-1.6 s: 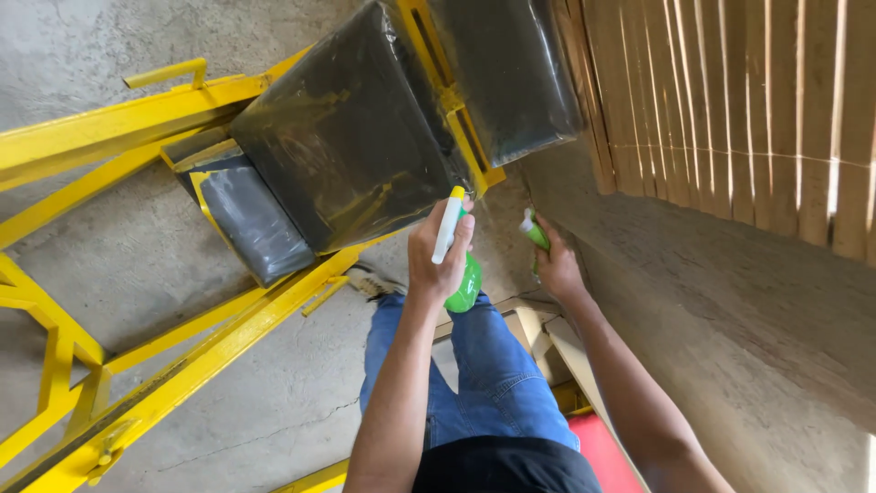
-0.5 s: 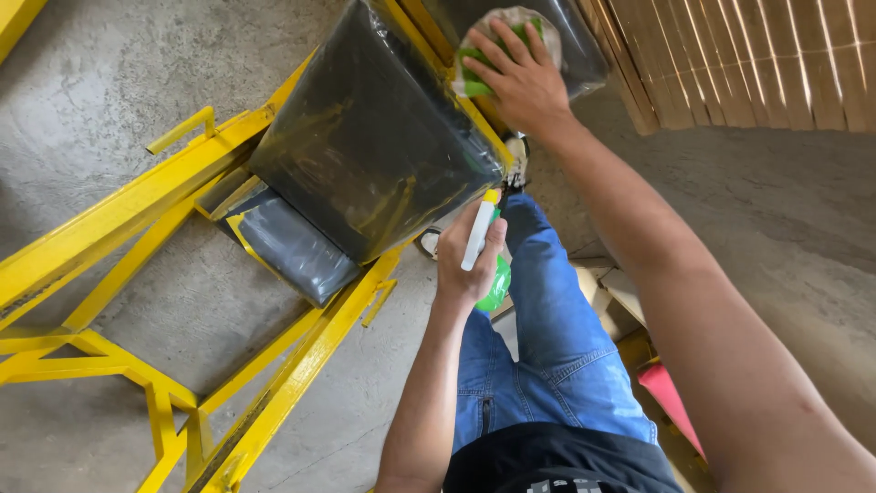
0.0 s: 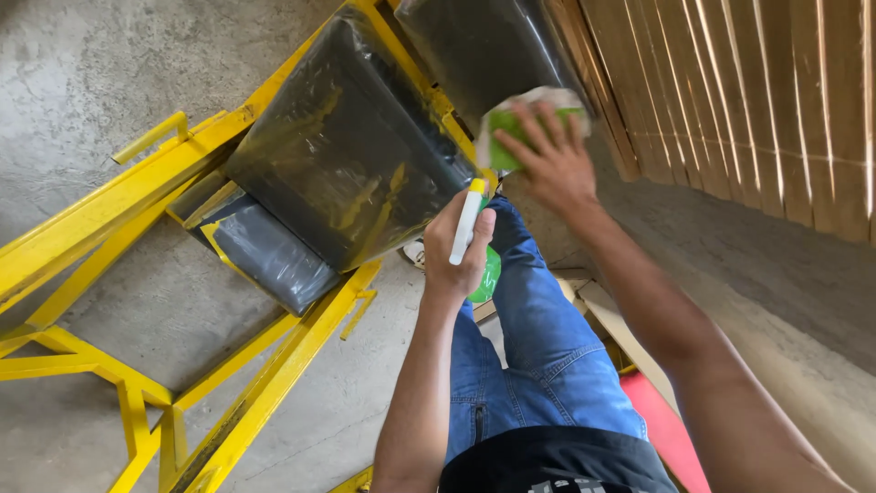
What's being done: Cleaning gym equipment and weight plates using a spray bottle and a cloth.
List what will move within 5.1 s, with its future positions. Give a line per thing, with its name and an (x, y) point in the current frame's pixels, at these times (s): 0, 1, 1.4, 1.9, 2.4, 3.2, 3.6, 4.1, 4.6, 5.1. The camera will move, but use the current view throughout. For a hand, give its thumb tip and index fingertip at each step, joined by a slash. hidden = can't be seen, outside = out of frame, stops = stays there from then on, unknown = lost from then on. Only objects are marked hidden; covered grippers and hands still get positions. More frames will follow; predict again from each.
green spray bottle with white trigger head: (478, 256) (449, 147) (422, 142) (415, 229) (368, 293) (329, 230) (324, 207) (298, 211) (270, 246) (245, 273)
green and white cloth: (528, 130) outside (420, 31) (406, 11) (427, 132) (374, 125) (307, 47) (285, 81) (307, 158) (266, 192)
left hand: (490, 208)/(485, 188) (446, 86)/(441, 78) (390, 83)/(397, 77) (396, 179)/(401, 163) (345, 241)/(362, 241) (309, 185)/(311, 176) (303, 165)/(307, 158) (275, 175)/(281, 167) (240, 217)/(252, 208) (222, 250)/(227, 241)
right hand: (521, 175)/(498, 134) outside (413, 81)/(404, 52) (402, 52)/(405, 41) (427, 152)/(415, 134) (383, 152)/(360, 126) (305, 77)/(288, 53) (286, 107)/(270, 87) (327, 185)/(304, 179) (284, 216)/(263, 211)

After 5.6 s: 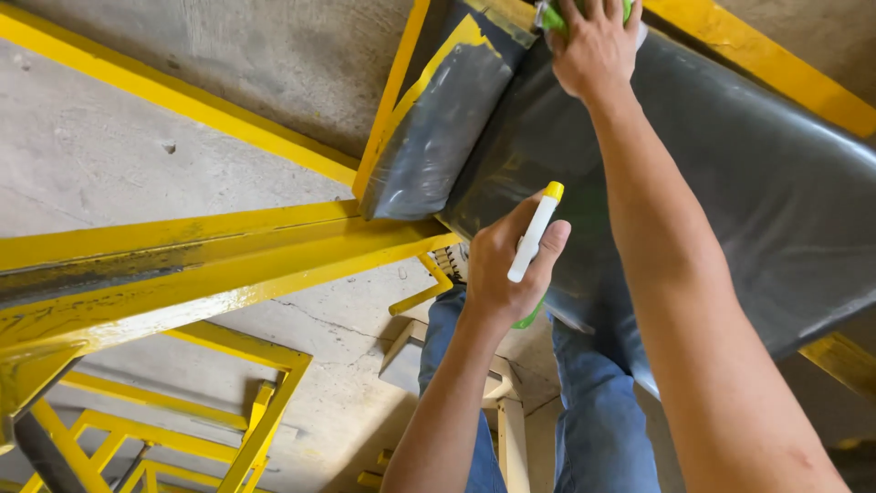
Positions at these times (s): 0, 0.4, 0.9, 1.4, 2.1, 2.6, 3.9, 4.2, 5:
green spray bottle with white trigger head: (531, 263) (524, 284) (532, 334) outside outside outside outside outside outside
green and white cloth: (582, 16) (545, 149) (559, 147) (752, 304) outside outside outside outside outside
left hand: (564, 219)/(556, 195) (551, 233)/(545, 212) (546, 280)/(546, 243) outside/(683, 483) outside outside outside outside outside
right hand: (551, 32)/outside (544, 196)/(519, 160) (538, 184)/(530, 152) (751, 313)/(757, 286) outside outside outside outside outside

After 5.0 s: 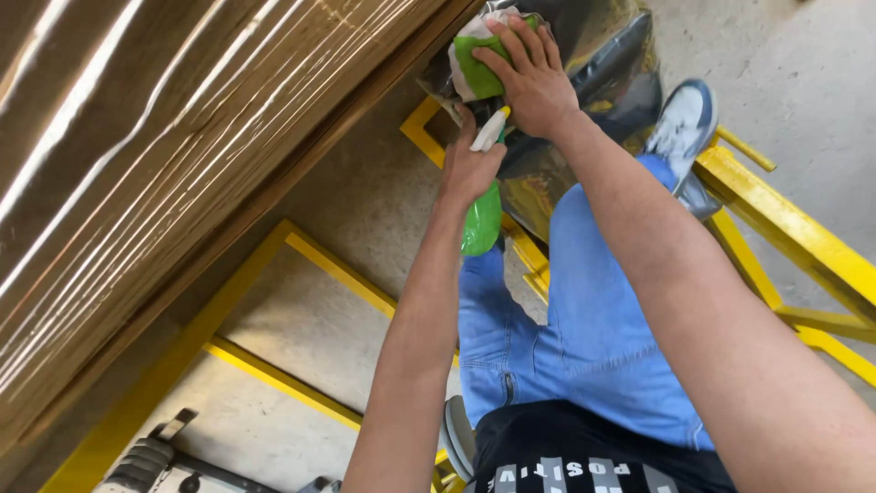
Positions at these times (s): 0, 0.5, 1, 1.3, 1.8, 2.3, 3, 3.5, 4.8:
green spray bottle with white trigger head: (483, 194) (469, 204) (493, 239) (502, 268) (458, 275) (430, 255) (481, 288) (520, 356) (567, 393)
green and white cloth: (485, 58) (490, 54) (524, 97) (505, 184) (474, 185) (468, 166) (505, 204) (550, 304) (594, 424)
left hand: (499, 147)/(456, 100) (475, 166)/(455, 113) (499, 212)/(508, 184) (509, 244)/(516, 223) (467, 253)/(472, 232) (441, 236)/(445, 219) (496, 271)/(501, 252) (543, 339)/(550, 320) (590, 399)/(584, 390)
right hand: (509, 90)/(482, 54) (499, 94)/(484, 47) (508, 129)/(530, 89) (520, 211)/(509, 181) (474, 206)/(464, 190) (464, 203)/(466, 184) (501, 235)/(500, 224) (542, 320)/(537, 301) (593, 426)/(596, 423)

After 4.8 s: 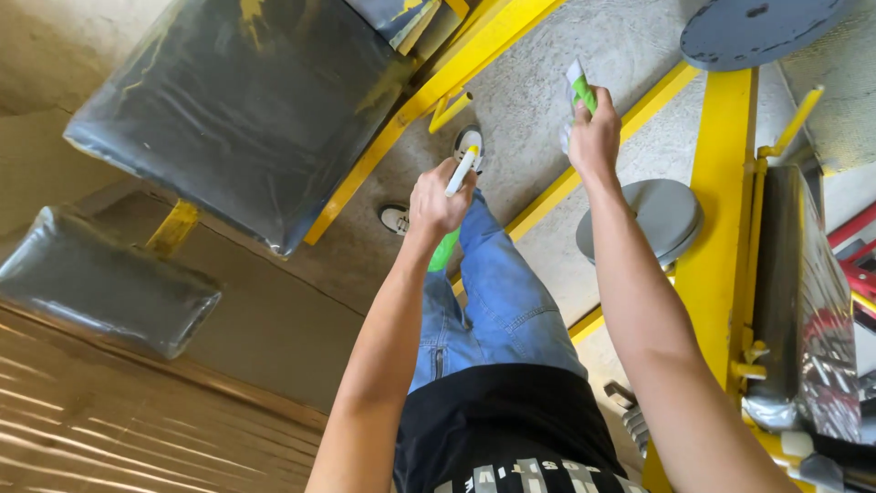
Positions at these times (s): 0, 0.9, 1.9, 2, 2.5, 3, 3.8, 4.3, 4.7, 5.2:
green spray bottle with white trigger head: (448, 219) (431, 144) (444, 121) (450, 124) (495, 114) (517, 113) (507, 125) (532, 108) (587, 84) (618, 71)
green and white cloth: (580, 96) (459, 72) (463, 55) (483, 40) (534, 3) outside outside (563, 12) outside outside
left hand: (470, 174)/(459, 180) (447, 111)/(441, 107) (466, 92)/(459, 89) (471, 91)/(466, 93) (523, 79)/(516, 79) (534, 78)/(534, 61) (525, 102)/(530, 80) (554, 83)/(559, 56) (620, 49)/(634, 13) (663, 25)/outside
right hand: (582, 101)/(584, 90) (450, 96)/(445, 79) (479, 78)/(460, 67) (502, 65)/(479, 55) (541, 32)/(518, 5) outside outside (563, 24)/(568, 5) outside outside

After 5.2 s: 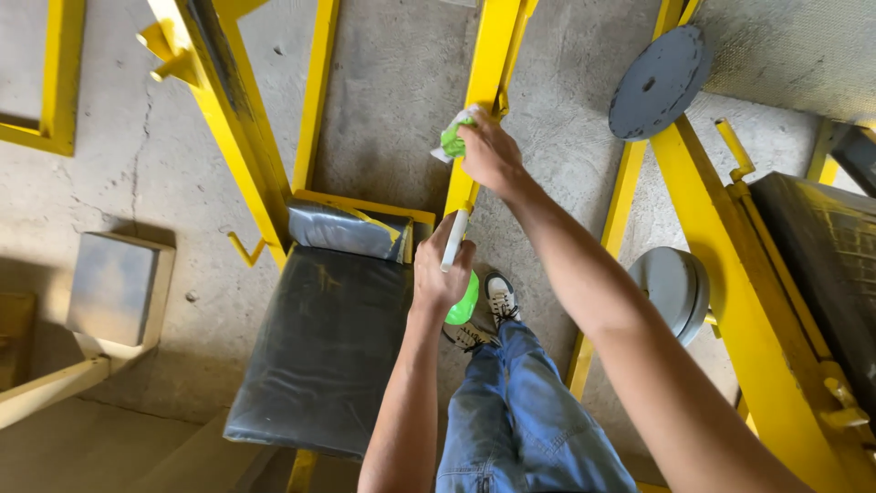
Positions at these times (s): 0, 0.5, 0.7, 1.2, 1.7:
green spray bottle with white trigger head: (458, 274) (442, 274) (447, 224) (482, 164) (500, 139)
green and white cloth: (458, 136) (474, 89) (479, 90) (485, 75) (501, 86)
left hand: (465, 242)/(462, 212) (464, 217)/(454, 197) (470, 165)/(458, 160) (513, 95)/(495, 94) (522, 65)/(507, 60)
right hand: (474, 153)/(462, 131) (487, 111)/(469, 106) (491, 109)/(471, 107) (485, 101)/(477, 94) (509, 101)/(502, 89)

